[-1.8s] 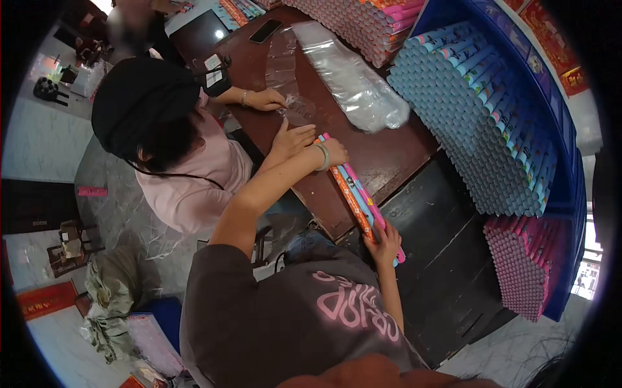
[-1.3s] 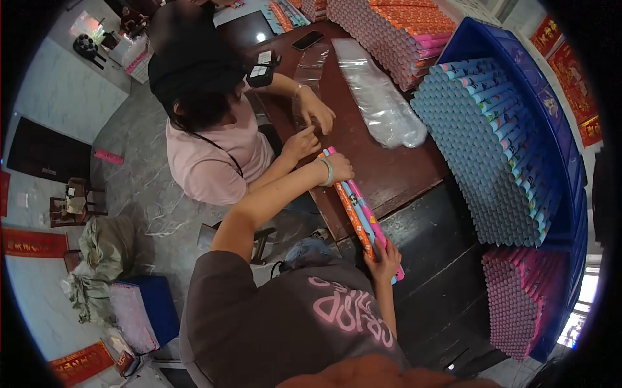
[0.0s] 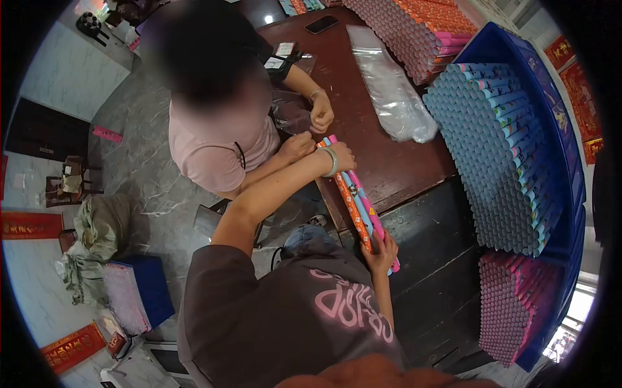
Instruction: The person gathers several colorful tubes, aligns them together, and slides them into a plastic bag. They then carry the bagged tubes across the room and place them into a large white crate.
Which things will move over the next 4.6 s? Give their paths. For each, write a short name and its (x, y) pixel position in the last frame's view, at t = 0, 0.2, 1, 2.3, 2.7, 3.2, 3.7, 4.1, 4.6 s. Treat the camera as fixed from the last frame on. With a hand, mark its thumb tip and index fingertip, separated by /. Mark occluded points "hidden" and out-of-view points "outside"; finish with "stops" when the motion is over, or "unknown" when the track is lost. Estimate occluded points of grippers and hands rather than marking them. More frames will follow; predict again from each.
bundle of pink, blue and orange tubes: (359, 203) (359, 202) (362, 204) (400, 275) (391, 253) (389, 248) (385, 238) (382, 234) (379, 242)
clear plastic bag: (292, 99) (292, 99) (292, 99) (390, 178) (387, 193) (387, 199) (385, 201) (397, 220) (404, 242)
left hand: (337, 169)/(346, 167) (336, 169)/(346, 166) (336, 170)/(348, 166) (377, 256)/(410, 250) (378, 266)/(400, 265) (369, 239)/(390, 233) (360, 218)/(387, 208) (367, 238)/(392, 229) (368, 244)/(394, 232)
right hand: (365, 244)/(376, 231) (366, 245)/(377, 231) (367, 245)/(378, 231) (394, 312)/(407, 304) (390, 294)/(402, 284) (386, 287)/(398, 277) (382, 279)/(394, 268) (381, 269)/(392, 261) (406, 328)/(406, 330)

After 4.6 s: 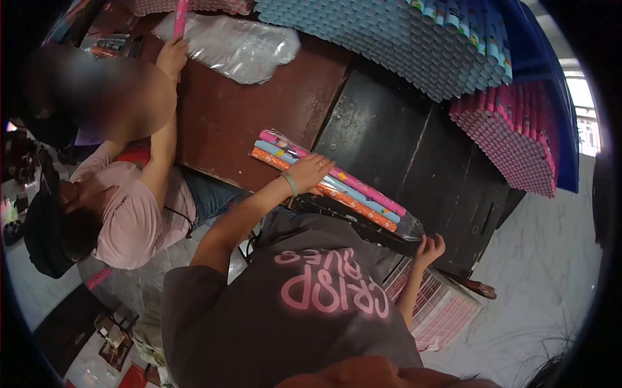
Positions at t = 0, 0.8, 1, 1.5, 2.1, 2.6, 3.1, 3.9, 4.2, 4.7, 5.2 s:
bundle of pink, blue and orange tubes: (329, 182) (335, 182) (333, 181) (332, 183) (332, 188) (332, 200) (331, 203) (338, 197) (347, 185) stops
clear plastic bag: (335, 184) (343, 186) (336, 183) (332, 182) (332, 187) (332, 199) (331, 203) (337, 198) (346, 187) stops
left hand: (319, 195)/(333, 165) (324, 195)/(336, 163) (324, 199)/(334, 162) (286, 157)/(286, 149) (264, 156)/(259, 147) (284, 185)/(280, 172) (281, 187)/(279, 177) (309, 204)/(315, 168) (327, 191)/(332, 152) (343, 183)/(340, 153) (342, 182)/(341, 152)
right hand: (422, 235)/(425, 236) (420, 229)/(414, 222) (407, 216)/(404, 212) (410, 206)/(408, 207) (405, 210)/(404, 209) (407, 212)/(406, 212) (405, 215)/(404, 213) (410, 220)/(406, 217) (412, 223)/(411, 217) (412, 222)/(415, 215) (413, 227)/(411, 226)

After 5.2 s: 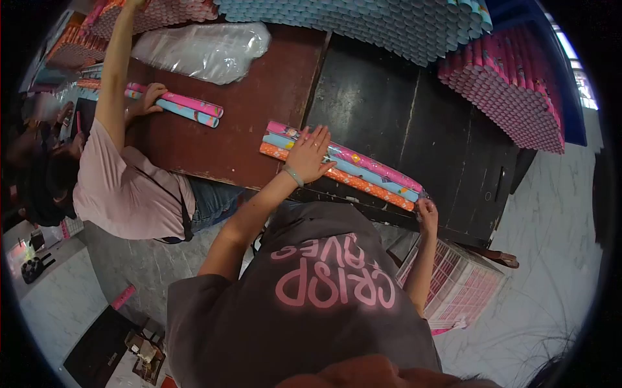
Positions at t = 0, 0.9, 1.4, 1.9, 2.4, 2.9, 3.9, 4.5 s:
bundle of pink, blue and orange tubes: (343, 166) (343, 166) (343, 167) (343, 166) (345, 166) (342, 169) (346, 188) (365, 248)
clear plastic bag: (343, 166) (343, 166) (343, 167) (343, 166) (347, 166) (342, 169) (346, 188) (365, 248)
left hand: (335, 163)/(328, 133) (335, 162)/(328, 133) (335, 162)/(328, 134) (335, 163)/(328, 134) (336, 161)/(330, 133) (348, 172)/(345, 145) (353, 191)/(362, 166) (359, 208)/(368, 205)
right hand: (420, 200)/(418, 200) (413, 199)/(414, 204) (416, 198)/(416, 202) (418, 192)/(415, 195) (414, 203)/(422, 195) (401, 213)/(412, 199) (372, 250)/(367, 249) (363, 312)/(362, 310)

